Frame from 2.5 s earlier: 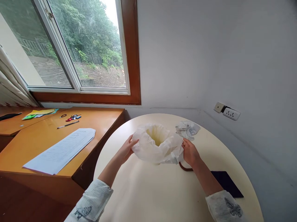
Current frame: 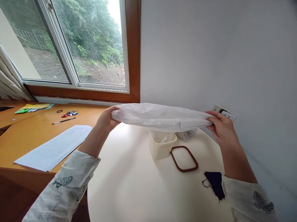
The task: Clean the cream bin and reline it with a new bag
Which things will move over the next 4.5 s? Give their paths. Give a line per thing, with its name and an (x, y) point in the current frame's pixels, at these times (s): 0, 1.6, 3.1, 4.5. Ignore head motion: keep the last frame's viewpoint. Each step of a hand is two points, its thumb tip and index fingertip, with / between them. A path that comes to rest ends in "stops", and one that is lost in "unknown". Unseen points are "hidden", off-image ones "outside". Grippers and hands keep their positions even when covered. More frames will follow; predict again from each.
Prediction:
empty white plastic bag: (161, 118) (128, 124) (121, 146) (120, 148)
left hand: (121, 109)/(120, 107) (109, 126)/(106, 126) (126, 155)/(132, 148) (129, 134)/(127, 129)
right hand: (206, 119)/(206, 113) (165, 121)/(164, 124) (165, 110)/(162, 113) (201, 122)/(202, 123)

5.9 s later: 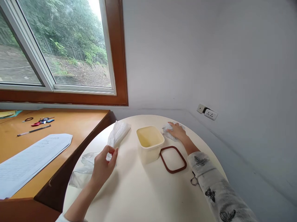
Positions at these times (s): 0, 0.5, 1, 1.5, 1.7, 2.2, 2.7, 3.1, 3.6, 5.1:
white plastic bag with crumpled paper: (171, 132) (171, 132) (183, 141) (186, 182) (165, 203) (156, 201) (152, 195) (154, 199) (146, 192) (140, 186)
left hand: (117, 150)/(114, 155) (117, 160)/(113, 167) (123, 166)/(119, 172) (150, 177)/(152, 185) (159, 184)/(158, 178) (152, 193)/(152, 190) (151, 186)/(151, 191) (154, 194)/(153, 186) (147, 184)/(149, 182) (141, 168)/(138, 175)
right hand: (168, 129)/(170, 123) (174, 125)/(174, 125) (189, 122)/(189, 122) (187, 147)/(186, 146) (166, 169)/(164, 168) (159, 191)/(152, 178) (159, 183)/(161, 184) (158, 176)/(164, 185) (162, 191)/(159, 191) (148, 196)/(152, 190)

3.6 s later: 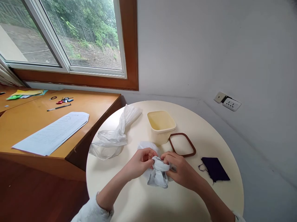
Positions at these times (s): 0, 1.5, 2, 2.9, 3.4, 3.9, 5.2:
white plastic bag with crumpled paper: (155, 168) (151, 162) (153, 169) (160, 172) (164, 169) (169, 164) (159, 151)
left hand: (156, 161)/(157, 160) (151, 147)/(147, 153) (157, 156)/(152, 159) (142, 169)/(143, 175) (154, 156)/(158, 157) (148, 161)/(150, 163) (136, 143)/(143, 133)
right hand: (170, 169)/(167, 169) (157, 171)/(161, 167) (160, 161)/(160, 164) (169, 153)/(169, 162) (174, 156)/(180, 168) unknown

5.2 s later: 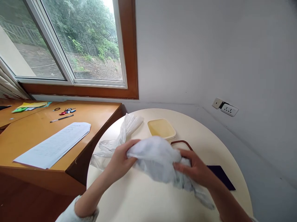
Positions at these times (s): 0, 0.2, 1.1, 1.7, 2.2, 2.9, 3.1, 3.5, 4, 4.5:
white plastic bag with crumpled paper: (160, 160) (166, 128) (164, 124) (164, 124) (162, 127) (168, 125) (169, 122) (164, 115) (164, 115) (162, 122)
left hand: (138, 153)/(144, 143) (149, 128)/(152, 119) (156, 125)/(158, 119) (155, 126)/(153, 120) (153, 126)/(153, 126) (156, 130)/(161, 129) (157, 129)/(160, 131) (168, 116)/(165, 106) (159, 106)/(158, 113) (161, 112)/(158, 103)
right hand: (173, 164)/(171, 162) (177, 133)/(180, 136) (164, 111)/(165, 116) (169, 129)/(168, 125) (162, 132)/(167, 131) (165, 110)/(165, 112) (166, 108)/(164, 108) (168, 102)/(162, 100) (179, 99)/(177, 92) (165, 98)/(158, 94)

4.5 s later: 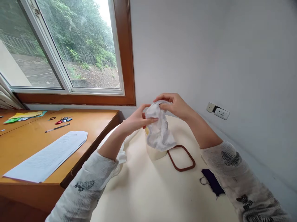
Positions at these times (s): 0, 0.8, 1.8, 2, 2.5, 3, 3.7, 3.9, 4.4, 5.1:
white plastic bag with crumpled paper: (159, 128) (156, 133) (154, 153) (160, 151) (170, 156) (161, 149) (161, 143) (157, 142) (159, 149) (158, 151)
left hand: (157, 119)/(155, 111) (147, 153)/(149, 153) (144, 121)/(143, 125) (146, 128)/(146, 132) (159, 152)/(157, 131) (150, 125)/(151, 127) (142, 121)/(142, 124) (141, 126)/(140, 128) (144, 138)/(145, 141) (145, 153)/(145, 156)
right hand: (160, 106)/(154, 103) (169, 102)/(168, 103) (174, 120)/(178, 123) (179, 115)/(177, 115) (171, 123)/(171, 125) (170, 132)/(170, 124) (173, 120)/(171, 120) (166, 121)/(167, 123) (165, 128)/(164, 128) (173, 122)/(174, 124)

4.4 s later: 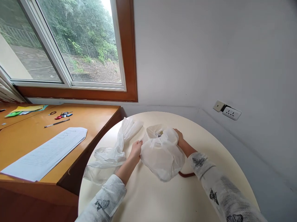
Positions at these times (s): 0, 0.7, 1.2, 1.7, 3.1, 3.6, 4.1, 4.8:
white plastic bag with crumpled paper: (161, 152) (160, 154) (163, 162) (164, 161) (160, 168) (159, 168) (158, 168) (154, 171)
cream plastic bin: (159, 145) (159, 145) (158, 151) (159, 152) (159, 159) (158, 159) stops
left hand: (145, 139)/(146, 143) (146, 156)/(145, 160) (154, 175)/(152, 180) (150, 163)/(144, 145) (160, 170)/(142, 140) unknown
right hand: (169, 128)/(167, 128) (179, 123)/(179, 125) (174, 150)/(177, 154) (184, 153)/(187, 158) (176, 142)/(167, 137) unknown

